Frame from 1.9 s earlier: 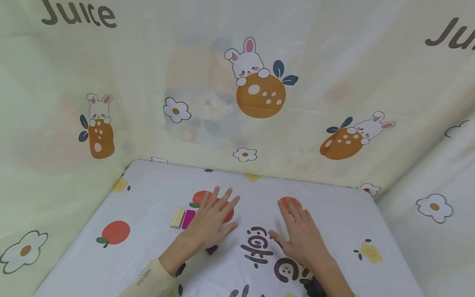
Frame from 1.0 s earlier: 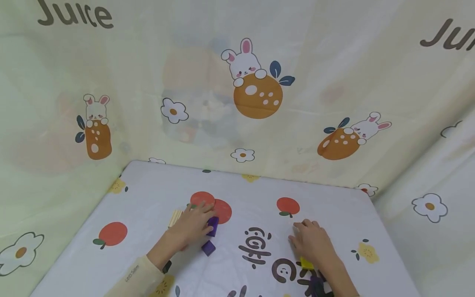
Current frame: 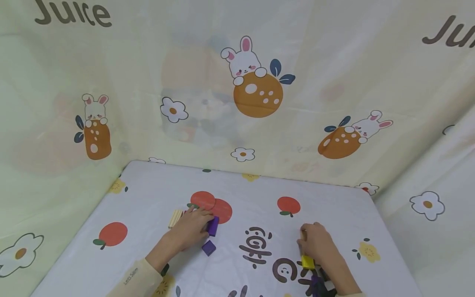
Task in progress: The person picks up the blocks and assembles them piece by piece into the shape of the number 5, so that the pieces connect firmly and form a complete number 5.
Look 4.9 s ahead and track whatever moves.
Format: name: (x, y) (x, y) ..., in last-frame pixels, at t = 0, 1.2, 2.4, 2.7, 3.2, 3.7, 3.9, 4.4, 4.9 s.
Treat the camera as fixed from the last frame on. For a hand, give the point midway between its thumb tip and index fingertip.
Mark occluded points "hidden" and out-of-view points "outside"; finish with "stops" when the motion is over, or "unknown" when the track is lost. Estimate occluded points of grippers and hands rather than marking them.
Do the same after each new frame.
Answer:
purple rectangular block: (213, 226) (230, 223) (238, 227) (239, 227) (240, 226) (240, 223) (239, 221) stops
plain wooden block: (303, 235) (271, 218) (258, 224) (256, 222) (255, 222) (255, 220) (255, 218) stops
left hand: (220, 223) (237, 221) (245, 226) (247, 226) (248, 225) (248, 221) (248, 219) (249, 216) (226, 203)
right hand: (305, 234) (273, 219) (267, 223) (264, 223) (263, 222) (263, 220) (262, 217) (263, 214) (291, 208)

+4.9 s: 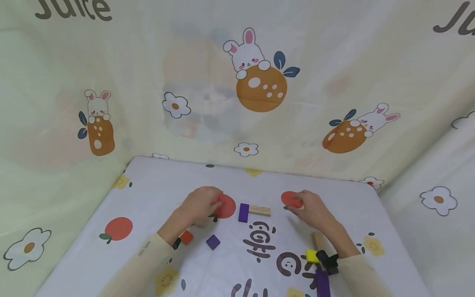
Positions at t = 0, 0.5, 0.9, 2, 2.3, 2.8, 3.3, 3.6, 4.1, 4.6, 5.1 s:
plain wooden block: (202, 217) (203, 219) (203, 219) (230, 233) (235, 247) (236, 244) (241, 236) (242, 232) (242, 229) (242, 229) (241, 233)
yellow square block: (312, 257) (312, 257) (312, 255) (299, 229) (290, 222) (287, 220) (281, 214) (277, 213) stops
left hand: (230, 198) (211, 216) (214, 217) (239, 232) (243, 246) (244, 247) (247, 238) (250, 234) (250, 232) (251, 233) (253, 219)
right hand: (295, 203) (317, 224) (315, 253) (302, 230) (294, 223) (292, 220) (284, 214) (282, 214) stops

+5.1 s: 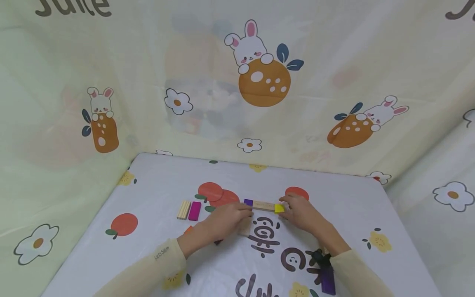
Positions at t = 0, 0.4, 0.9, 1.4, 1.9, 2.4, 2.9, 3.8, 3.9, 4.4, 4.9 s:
plain wooden block: hidden (325, 242) (325, 239) (324, 239) (291, 223) (265, 234) (262, 232) (261, 229) stops
right hand: (286, 206) (320, 215) (329, 238) (330, 238) (299, 224) (273, 233) (268, 230) (267, 229) (268, 227) (307, 223) (336, 249)

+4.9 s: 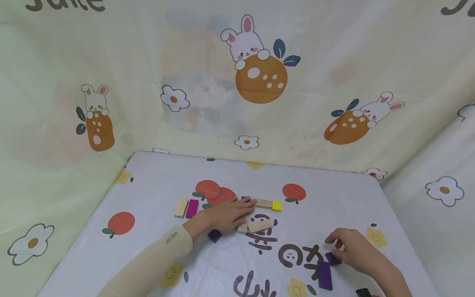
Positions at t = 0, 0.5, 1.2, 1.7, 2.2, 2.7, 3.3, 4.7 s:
purple square block: (333, 258) (333, 257) (334, 258) (333, 257) (318, 229) (287, 228) (279, 224) (278, 224)
right hand: (333, 244) (335, 255) (337, 256) (336, 255) (320, 230) (291, 227) (283, 225) (281, 226)

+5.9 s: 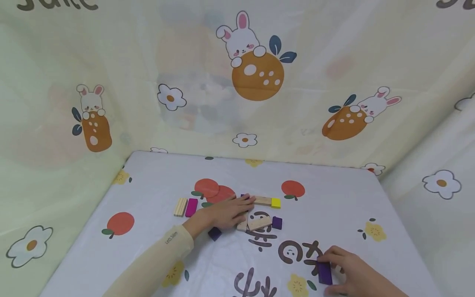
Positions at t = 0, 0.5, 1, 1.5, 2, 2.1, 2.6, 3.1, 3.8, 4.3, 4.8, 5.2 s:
purple rectangular block: (324, 271) (316, 255) (283, 247) (280, 244) (279, 243) (278, 243) (276, 240) stops
right hand: (324, 272) (315, 254) (284, 247) (290, 245) (286, 247) (285, 246) (283, 244) (281, 243) (281, 242) (282, 240) (283, 228) (282, 230)

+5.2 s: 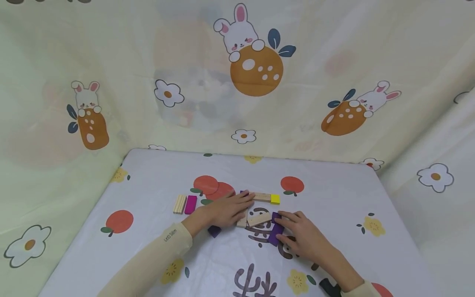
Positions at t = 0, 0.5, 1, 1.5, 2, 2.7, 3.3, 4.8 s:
magenta rectangular block: (191, 205) (191, 205) (191, 205) (190, 204) (232, 245) (242, 262) (253, 259) (268, 255)
left hand: (258, 206) (246, 195) (208, 199) (205, 201) (243, 240) (252, 260) (257, 260) (272, 253)

